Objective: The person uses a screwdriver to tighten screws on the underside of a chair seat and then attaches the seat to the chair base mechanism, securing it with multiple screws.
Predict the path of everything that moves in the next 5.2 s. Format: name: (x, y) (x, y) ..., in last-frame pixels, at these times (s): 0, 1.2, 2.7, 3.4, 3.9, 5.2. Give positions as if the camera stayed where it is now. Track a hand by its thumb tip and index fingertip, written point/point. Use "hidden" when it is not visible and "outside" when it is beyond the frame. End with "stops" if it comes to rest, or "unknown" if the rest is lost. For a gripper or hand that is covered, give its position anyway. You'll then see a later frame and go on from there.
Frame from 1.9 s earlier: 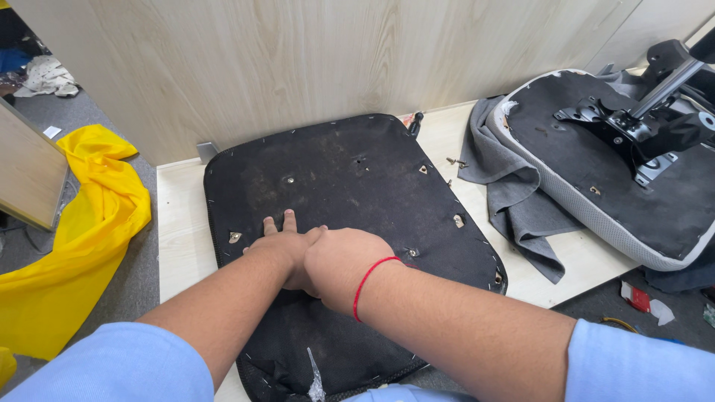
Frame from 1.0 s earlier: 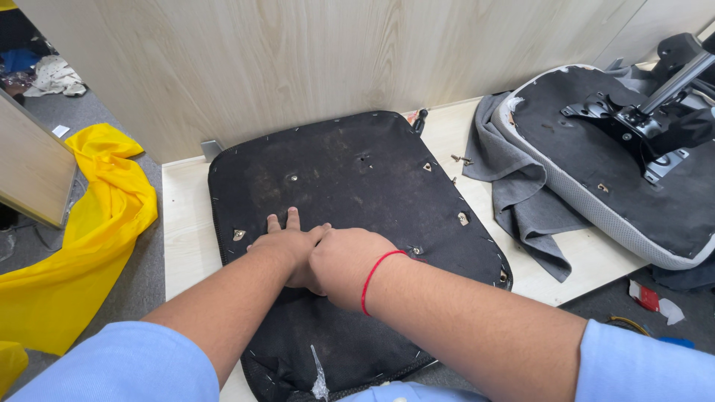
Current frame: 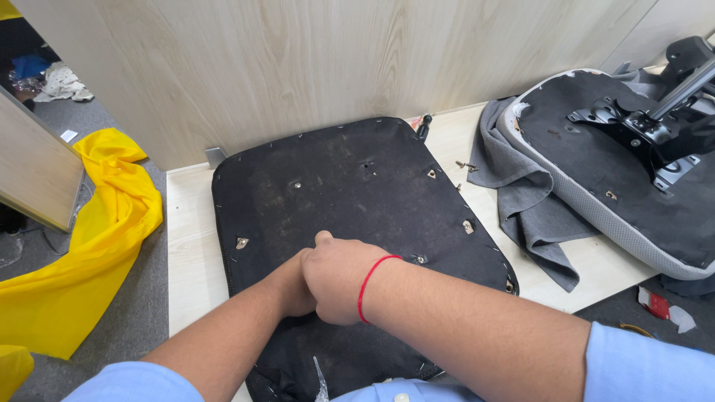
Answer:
clear purple-handled screwdriver: hidden (325, 272) hidden (300, 273) (289, 272) (308, 279)
left hand: (336, 287)/(339, 292) (345, 288)/(339, 283) (339, 286)/(336, 291) (323, 283)/(330, 284) (320, 287)/(328, 283) (331, 295)/(337, 279)
right hand: (336, 299)/(331, 275) (344, 276)/(339, 271) (333, 283)/(332, 263) (322, 288)/(314, 267) (307, 288)/(294, 274) (323, 290)/(316, 273)

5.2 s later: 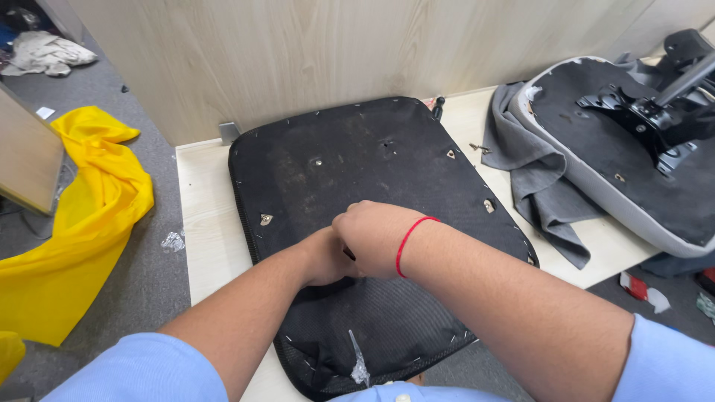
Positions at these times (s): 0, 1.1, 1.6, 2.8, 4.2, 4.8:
clear purple-handled screwdriver: (349, 254) hidden (414, 232) (557, 203) (562, 215) (588, 170)
small metal screw: (474, 170) (474, 170) (474, 170) (474, 170) hidden (565, 156)
left hand: (366, 271)/(369, 255) (347, 252)/(348, 259) (366, 256)/(374, 249) (489, 212)/(488, 200) (463, 164)/(462, 167) (552, 156)/(549, 154)
right hand: (365, 264)/(355, 248) (400, 250)/(397, 254) (420, 223)/(416, 223) (541, 192)/(534, 184) (550, 211)/(540, 213) (563, 161)/(561, 159)

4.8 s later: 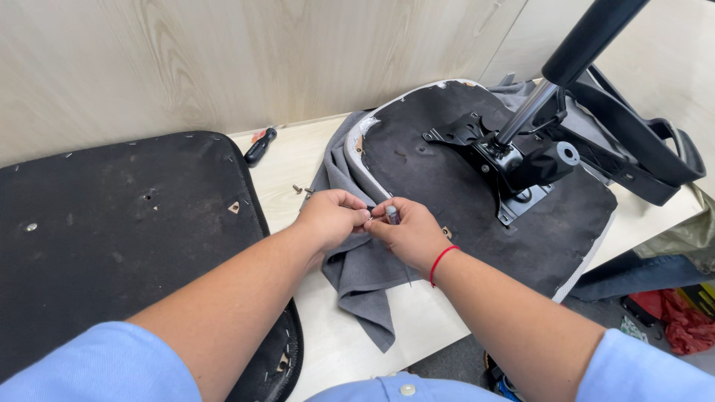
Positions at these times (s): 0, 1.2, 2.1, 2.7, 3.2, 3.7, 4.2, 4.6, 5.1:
clear purple-handled screwdriver: (398, 234) (510, 241) (540, 226) stops
small metal screw: (368, 219) (481, 216) hidden hidden hidden hidden hidden hidden hidden
left hand: (367, 213)/(366, 211) (438, 256)/(434, 222) (498, 245)/(479, 208) (488, 238)/(487, 210) (489, 241)/(490, 214) stops
right hand: (367, 224)/(369, 220) (482, 211)/(483, 212) (531, 199)/(522, 175) (527, 201)/(519, 171) (530, 201)/(518, 176) stops

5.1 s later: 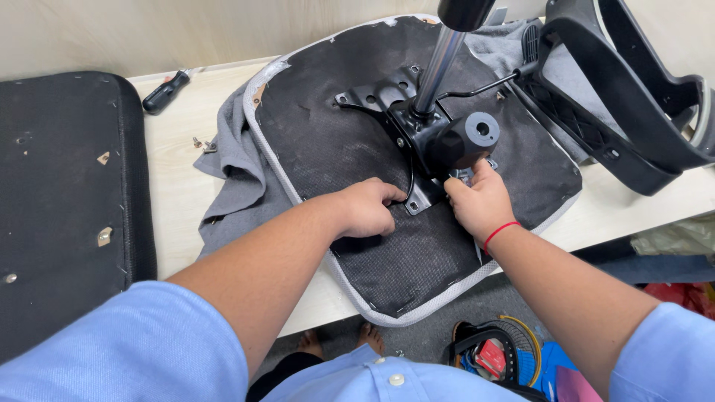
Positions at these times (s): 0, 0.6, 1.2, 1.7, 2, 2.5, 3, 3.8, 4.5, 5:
clear purple-handled screwdriver: (470, 217) (464, 216) (468, 214) (470, 217) (472, 217) (442, 205) (437, 201) (424, 198) (429, 193) (433, 183)
black chair base mechanism with gas cylinder: (423, 125) (404, 124) (412, 123) (423, 133) (417, 131) stops
small metal screw: hidden hidden hidden hidden (449, 191) (409, 201) (412, 205) (404, 204) (405, 203) (406, 211)
left hand: (386, 233)/(404, 197) (377, 238)/(401, 198) (380, 237)/(399, 197) (393, 232)/(401, 202) (394, 226)/(397, 201) (394, 226)/(396, 201) (393, 228)/(397, 202) (394, 227)/(397, 201) (399, 212)/(398, 190) (403, 213)/(406, 208)
right hand: (449, 184)/(451, 155) (446, 184)/(450, 161) (447, 183)/(450, 159) (450, 186)/(457, 161) (454, 183)/(455, 179) (412, 199)/(417, 201) (419, 205)/(414, 201) (409, 209)/(413, 204) (415, 207)/(413, 190) (436, 175)/(445, 156)

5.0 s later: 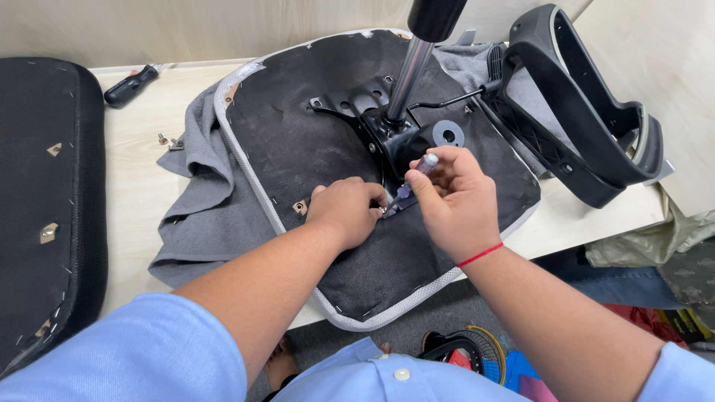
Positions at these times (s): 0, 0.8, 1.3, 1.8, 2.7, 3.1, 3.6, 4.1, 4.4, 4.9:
clear purple-handled screwdriver: (410, 183) (414, 180) (400, 180) (402, 180) (393, 182) (394, 184) (388, 187) stops
right hand: (413, 175)/(422, 157) (418, 169)/(427, 153) (410, 171)/(412, 162) (393, 171)/(411, 157) (391, 166)/(406, 167) (401, 175)/(404, 175) (383, 177)/(387, 168) (395, 177)/(395, 171) (398, 196)/(390, 179) (392, 193)/(391, 176)

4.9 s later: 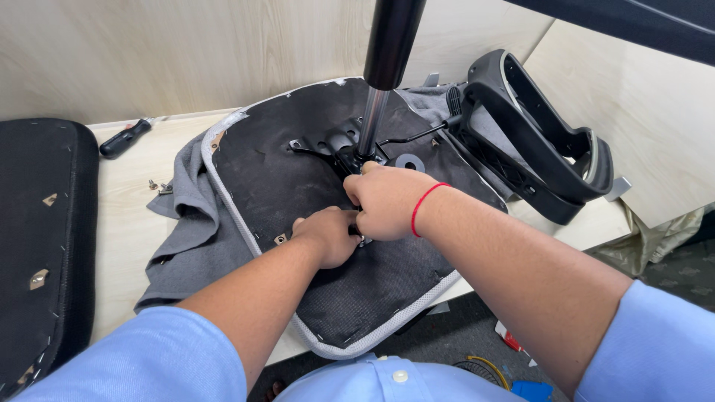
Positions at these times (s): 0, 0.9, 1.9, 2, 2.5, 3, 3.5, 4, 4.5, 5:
left hand: (359, 239)/(361, 226) (359, 237)/(361, 229) (353, 265)/(356, 238) (338, 268)/(346, 236) (323, 293)/(349, 238) (310, 296)/(352, 241) stops
right hand: (365, 221)/(364, 206) (365, 223)/(358, 204) (368, 212)/(372, 207) (372, 217)/(367, 210) (364, 209)/(368, 201) (363, 221)/(358, 210) (373, 225)/(369, 217) (371, 227)/(366, 216) (368, 199)/(375, 200) (374, 203)/(372, 202)

